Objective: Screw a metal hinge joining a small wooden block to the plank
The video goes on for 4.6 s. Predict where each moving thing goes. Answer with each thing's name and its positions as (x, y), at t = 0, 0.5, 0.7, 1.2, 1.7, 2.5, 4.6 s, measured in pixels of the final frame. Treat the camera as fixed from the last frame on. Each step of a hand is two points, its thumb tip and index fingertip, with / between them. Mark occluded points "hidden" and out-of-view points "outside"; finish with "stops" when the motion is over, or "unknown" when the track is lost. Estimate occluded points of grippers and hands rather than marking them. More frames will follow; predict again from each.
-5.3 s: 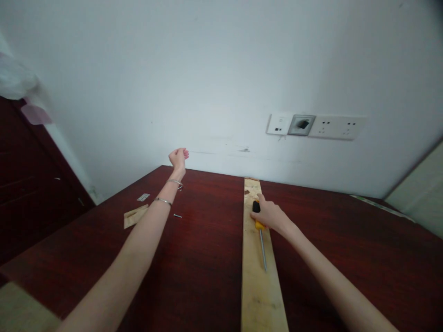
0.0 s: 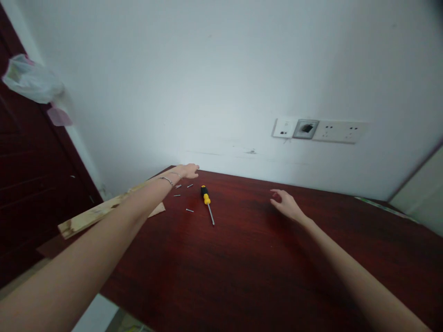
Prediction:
yellow and black screwdriver: (207, 199) (207, 199) (207, 199) (207, 199) (207, 199) (207, 199) (184, 188)
right hand: (272, 200)/(270, 192) (282, 210)/(284, 203) (282, 210)/(283, 205) (283, 212)/(282, 207) (284, 213)/(283, 207) (280, 206)/(280, 200) (181, 189)/(188, 188)

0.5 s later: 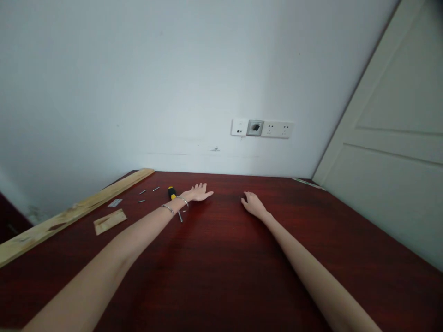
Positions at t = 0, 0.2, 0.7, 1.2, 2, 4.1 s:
yellow and black screwdriver: (174, 196) (174, 196) (174, 196) (174, 196) (174, 196) (147, 194)
right hand: (242, 198)/(244, 193) (242, 199)/(244, 194) (243, 200)/(243, 196) (244, 201)/(244, 196) (240, 195)/(240, 190) (145, 195)/(153, 193)

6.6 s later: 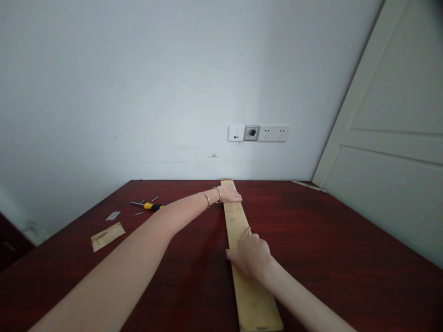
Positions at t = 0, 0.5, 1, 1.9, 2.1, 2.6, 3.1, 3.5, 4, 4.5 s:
small wooden block: (108, 237) (108, 237) (108, 237) (108, 237) (108, 237) (106, 240) (107, 240) (109, 237) (173, 201) (213, 201)
right hand: (228, 249)/(247, 232) (227, 245)/(243, 232) (226, 244)/(244, 234) (167, 227)/(158, 210) (150, 232)/(142, 212) (122, 244)/(109, 225) (122, 243)/(112, 228) (122, 240)/(115, 224) (181, 208)/(179, 188) (220, 209)/(219, 189)

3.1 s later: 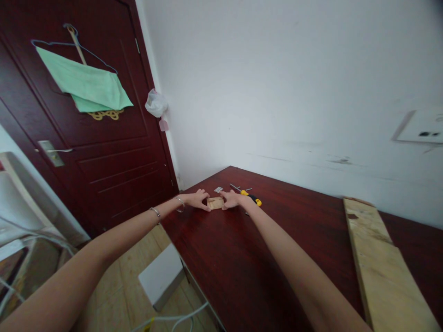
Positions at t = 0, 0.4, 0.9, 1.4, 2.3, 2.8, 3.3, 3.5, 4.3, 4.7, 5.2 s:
small wooden block: (215, 203) (217, 202) (277, 198) (343, 224) (336, 242) (332, 244) stops
left hand: (210, 212)/(209, 200) (210, 210)/(211, 199) (263, 203)/(266, 192) (324, 231)/(328, 214) (328, 255)/(326, 233) (328, 258)/(323, 236) (331, 257)/(324, 235) (330, 256)/(325, 235) (325, 258)/(326, 232) (332, 230)/(329, 212) (233, 177)/(234, 176)
right hand: (224, 211)/(218, 195) (225, 209)/(221, 194) (287, 209)/(286, 185) (355, 242)/(359, 211) (381, 253)/(375, 233) (383, 256)/(374, 236) (386, 257)/(376, 237) (386, 257)/(377, 238) (388, 258)/(376, 238) (389, 258)/(377, 239) (387, 259)/(377, 243)

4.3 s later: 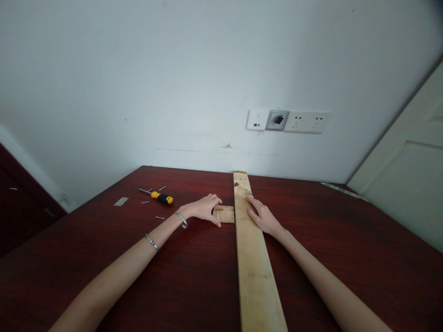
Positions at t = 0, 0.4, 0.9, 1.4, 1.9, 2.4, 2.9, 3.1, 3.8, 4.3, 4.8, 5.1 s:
small metal hinge: (121, 201) (121, 201) (121, 201) (122, 203) (121, 203) (123, 200) (146, 173) (180, 169) (231, 184) stops
left hand: (220, 228)/(222, 207) (221, 205)/(219, 191) (136, 185)/(140, 182) (114, 207)/(123, 202) (115, 207)/(126, 202) (118, 207)/(123, 204) (142, 180)/(146, 171) (176, 173)/(180, 163) (226, 189)/(232, 180) (230, 192)/(235, 181) (231, 183)/(231, 180) (230, 185)/(231, 186)
right hand: (248, 209)/(244, 198) (249, 209)/(245, 199) (248, 209)/(246, 200) (249, 210)/(246, 201) (249, 210)/(246, 201) (248, 209)/(245, 201) (248, 207)/(245, 199) (246, 195)/(243, 190) (234, 181)/(231, 180) (234, 182)/(234, 183) stops

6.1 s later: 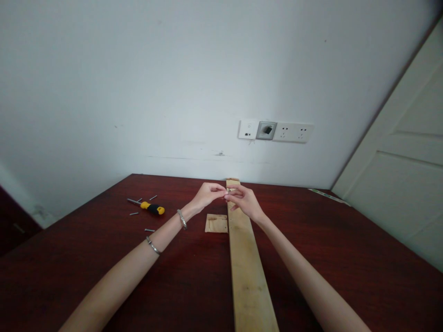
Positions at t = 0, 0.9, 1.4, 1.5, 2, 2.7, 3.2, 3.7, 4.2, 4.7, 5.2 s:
left hand: (228, 193)/(228, 194) (228, 194)/(228, 196) (227, 196)/(227, 200) (227, 196)/(228, 198) (227, 198)/(227, 200) (229, 193)/(229, 192) (228, 193)/(229, 192) (225, 191)/(225, 189) (224, 188)/(225, 187) (227, 199)/(229, 183) (226, 202)/(231, 190)
right hand: (225, 197)/(226, 188) (224, 199)/(223, 188) (225, 198)/(223, 189) (225, 198)/(223, 189) (223, 199)/(222, 190) (229, 193)/(229, 193) (225, 192)/(229, 195) (234, 185)/(235, 188) (226, 192)/(227, 190) (231, 189)/(231, 193) (229, 193)/(228, 196)

